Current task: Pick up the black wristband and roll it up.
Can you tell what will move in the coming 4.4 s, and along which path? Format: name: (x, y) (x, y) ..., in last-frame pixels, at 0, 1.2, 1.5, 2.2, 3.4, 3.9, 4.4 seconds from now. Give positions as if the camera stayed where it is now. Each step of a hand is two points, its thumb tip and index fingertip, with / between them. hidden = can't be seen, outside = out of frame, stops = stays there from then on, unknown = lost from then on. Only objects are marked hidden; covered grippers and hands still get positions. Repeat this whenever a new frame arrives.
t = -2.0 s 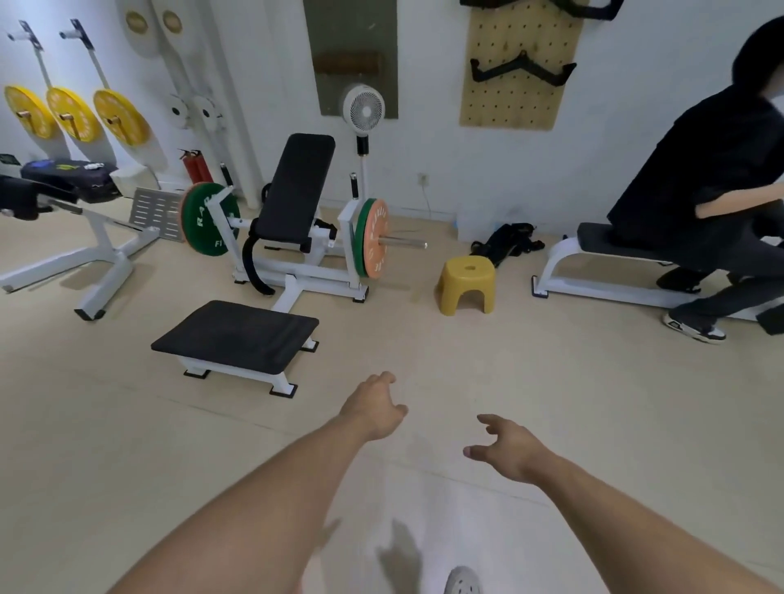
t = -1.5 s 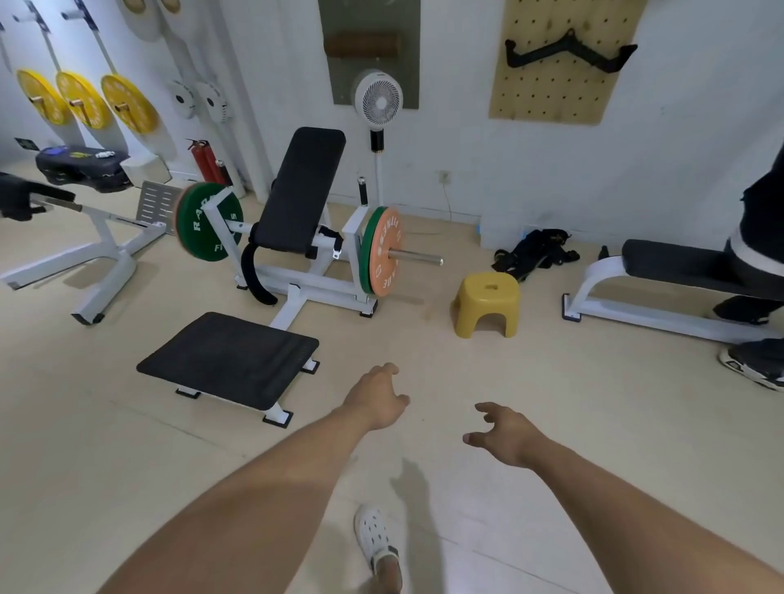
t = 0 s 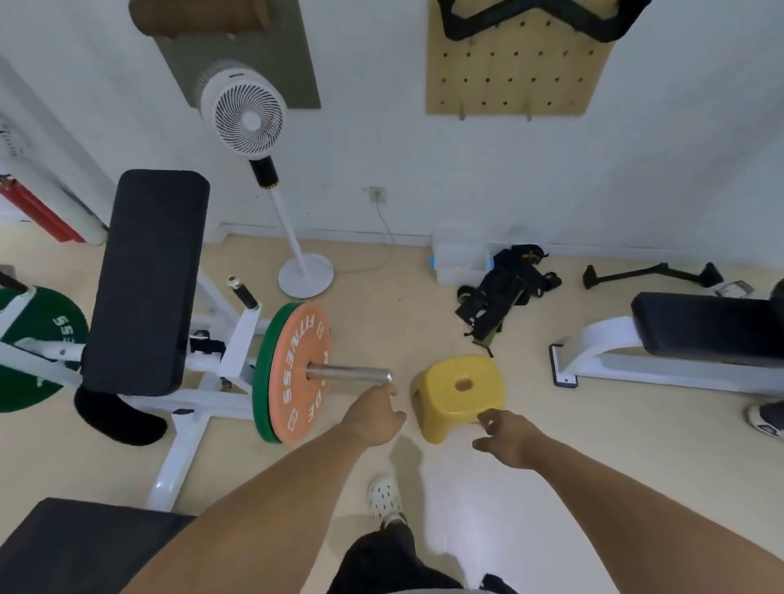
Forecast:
left hand: (403, 412)/(392, 389) (480, 237)/(471, 235) (465, 210)/(460, 211) (440, 188)/(436, 190) (465, 272)/(464, 267) (477, 260)/(477, 252) (491, 257)/(493, 247)
right hand: (473, 445)/(481, 421) (540, 246)/(543, 244) (516, 222)/(521, 223) (487, 181)/(490, 182) (475, 293)/(475, 284) (484, 291)/(487, 280) (499, 276)/(512, 274)

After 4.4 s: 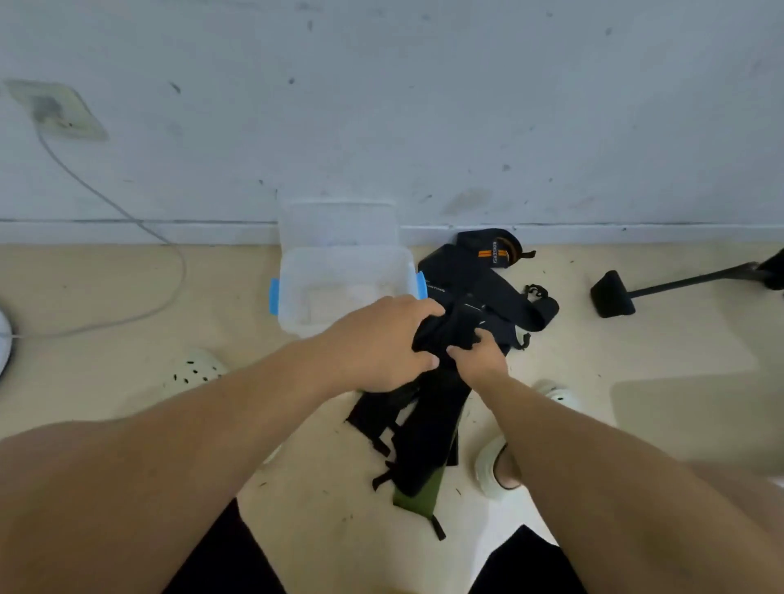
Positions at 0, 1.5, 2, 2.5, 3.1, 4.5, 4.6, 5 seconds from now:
black wristband with white logo: (451, 343) (389, 312) (368, 302) (329, 283) (320, 247) (330, 298) (327, 295) (322, 286)
black wristband with white logo: (466, 337) (433, 335) (415, 318) (397, 288) (378, 287) (388, 280) (383, 276) (381, 274)
left hand: (434, 355)/(438, 301) (399, 266)/(399, 255) (358, 302)/(362, 281) (321, 229)/(320, 230) (334, 239)/(339, 220) (352, 248)/(348, 230) (348, 245)/(342, 227) (338, 237)/(333, 220)
right hand: (450, 348)/(477, 330) (421, 340)/(467, 376) (402, 286)/(403, 243) (388, 288)/(388, 242) (410, 247)/(400, 214) (398, 237)/(413, 246) (398, 239)/(413, 245) (393, 246)/(414, 243)

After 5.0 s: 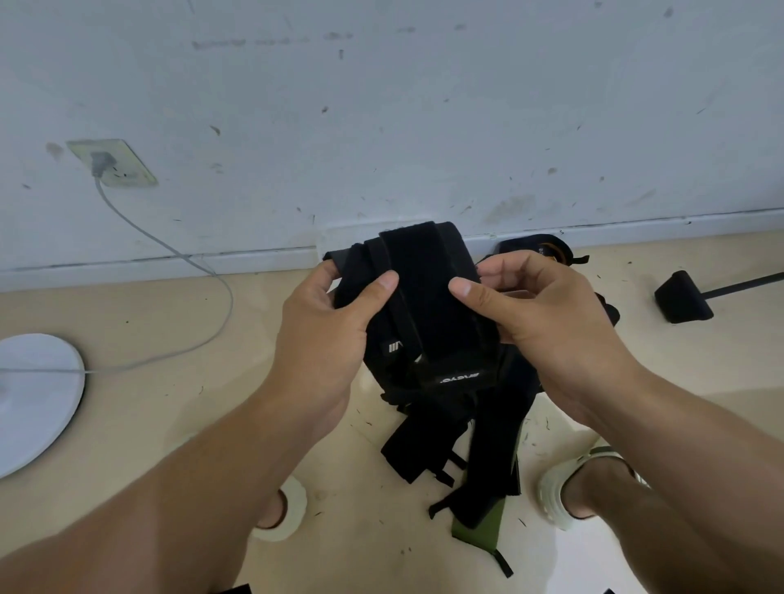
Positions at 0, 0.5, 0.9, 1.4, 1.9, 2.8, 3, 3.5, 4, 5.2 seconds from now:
black wristband with white logo: (374, 325) (331, 314) (359, 263) (429, 326) (419, 304) (411, 324) (414, 325) (413, 316) (433, 289) (439, 414)
black wristband with white logo: (439, 312) (440, 294) (500, 399) (478, 379) (492, 322) (494, 326) (492, 326) (466, 351) (468, 345) (404, 319)
left hand: (390, 276)/(383, 257) (282, 231)/(292, 227) (347, 241)/(359, 228) (473, 336)/(476, 304) (459, 330)/(452, 283) (405, 270)/(418, 262) (408, 272)/(419, 266) (423, 275)/(420, 275) (461, 314)/(457, 301) (398, 275)/(402, 278)
right hand: (452, 284)/(472, 274) (452, 330)/(457, 327) (451, 422)/(437, 397) (472, 334)/(489, 281) (513, 272)/(519, 194) (509, 254)/(484, 245) (499, 260)/(485, 256) (457, 297)/(447, 277) (475, 272)/(457, 272) (510, 247)/(506, 239)

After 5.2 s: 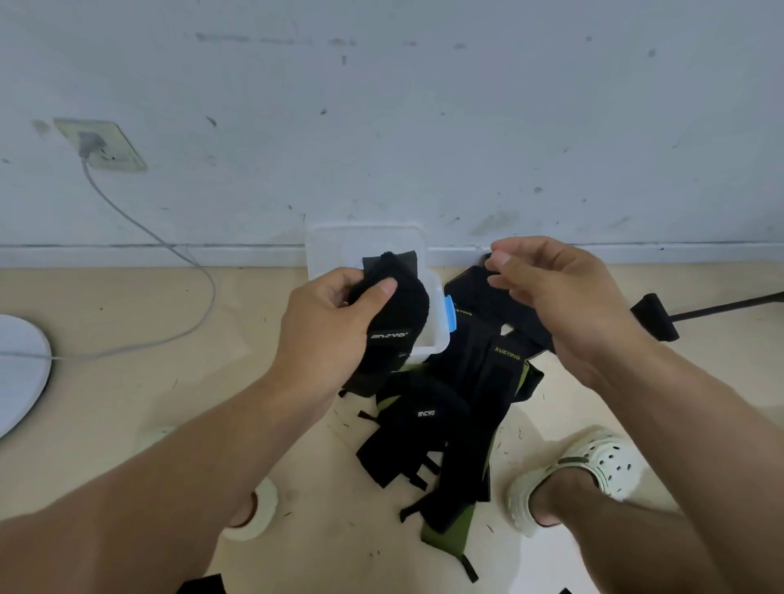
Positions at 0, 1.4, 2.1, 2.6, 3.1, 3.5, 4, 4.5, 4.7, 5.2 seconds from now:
black wristband with white logo: (423, 413) (423, 413) (409, 418) (424, 311) (366, 294) (358, 289) (346, 313) (377, 307) (368, 315) (367, 322)
black wristband with white logo: (390, 321) (370, 325) (363, 320) (352, 326) (408, 338) (413, 318) (417, 385) (437, 378) (433, 388) (437, 388)
left hand: (386, 277)/(390, 280) (364, 264)/(362, 252) (352, 253)/(350, 237) (359, 257)/(363, 243) (371, 279)/(383, 295) (355, 266)/(366, 269) (332, 250)/(347, 252) (387, 305)/(377, 269) (358, 270)/(353, 252) (380, 290)/(352, 253)
right hand: (495, 258)/(492, 251) (426, 412)/(431, 378) (413, 418)/(421, 413) (431, 288)/(415, 277) (421, 264)/(398, 274) (432, 250)/(407, 255) (390, 310)/(385, 311) (420, 277)/(405, 292) (404, 300)/(394, 317) (414, 282)/(402, 291)

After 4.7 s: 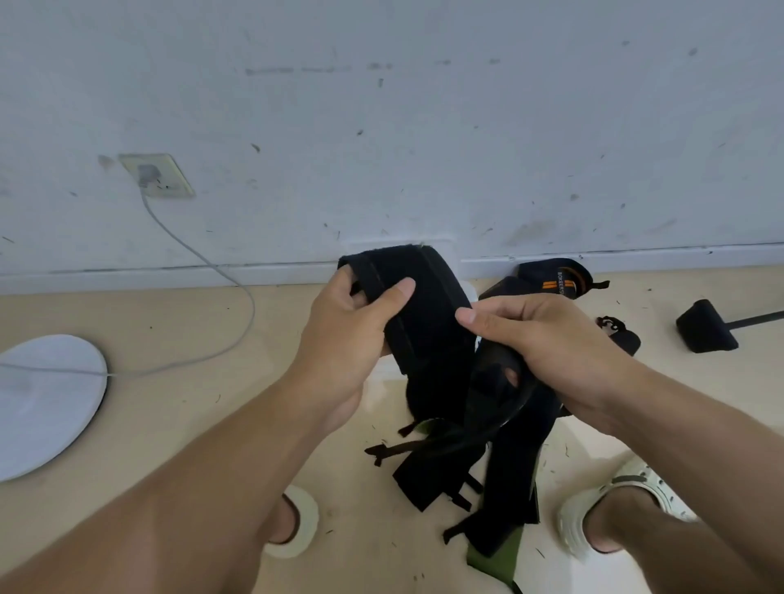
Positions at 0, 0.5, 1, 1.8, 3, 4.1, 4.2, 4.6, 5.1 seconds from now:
black wristband with white logo: (423, 325) (421, 332) (406, 318) (403, 314) (405, 320) (418, 328) (425, 324) (414, 321) (423, 316)
black wristband with white logo: (492, 398) (496, 399) (464, 372) (457, 352) (445, 358) (442, 367) (446, 367) (439, 374) (449, 373)
left hand: (409, 281)/(402, 263) (431, 301)/(402, 264) (400, 297)/(404, 280) (397, 307)/(408, 283) (434, 323)/(432, 307) (434, 297)/(450, 298) (440, 297)/(454, 294) (422, 292)/(432, 287) (452, 324)/(442, 279)
right hand: (459, 309)/(448, 326) (466, 291)/(454, 301) (470, 285)/(448, 263) (476, 287)/(475, 297) (458, 300)/(463, 295) (457, 307)/(442, 315) (463, 297)/(446, 309) (447, 326)/(440, 322) (468, 300)/(460, 295)

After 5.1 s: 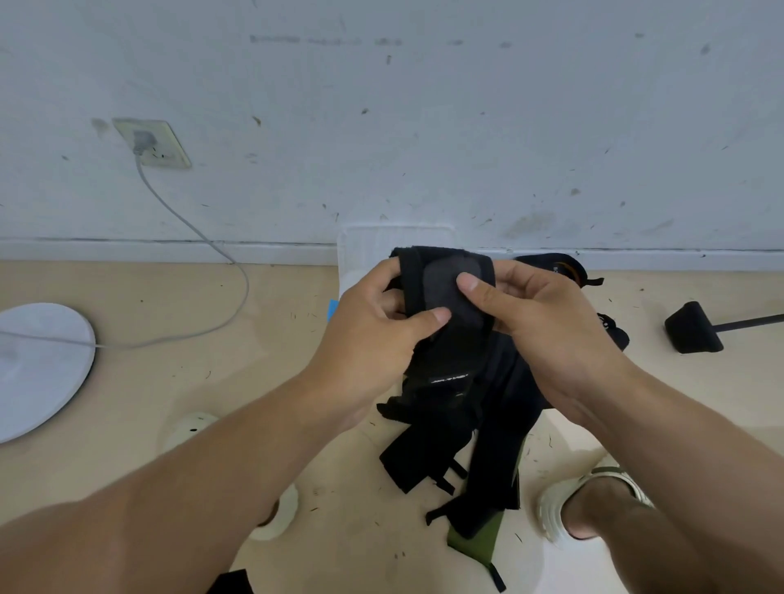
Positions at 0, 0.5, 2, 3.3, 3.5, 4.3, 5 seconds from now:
black wristband with white logo: (423, 294) (429, 292) (399, 416) stops
black wristband with white logo: (443, 355) (421, 360) (475, 348) (465, 335) (462, 322) (448, 321) (448, 340)
left hand: (449, 307)/(442, 262) (434, 280)/(436, 268) (439, 294)/(455, 300) (440, 318)/(474, 308) (434, 306)/(455, 279) (431, 297)/(441, 282) (425, 306)/(441, 284)
right hand: (466, 284)/(458, 279) (452, 295)/(438, 298) (445, 305)/(447, 328) (461, 287)/(485, 280) (467, 265)/(484, 290) (452, 302)/(467, 277) (479, 294)/(466, 294)

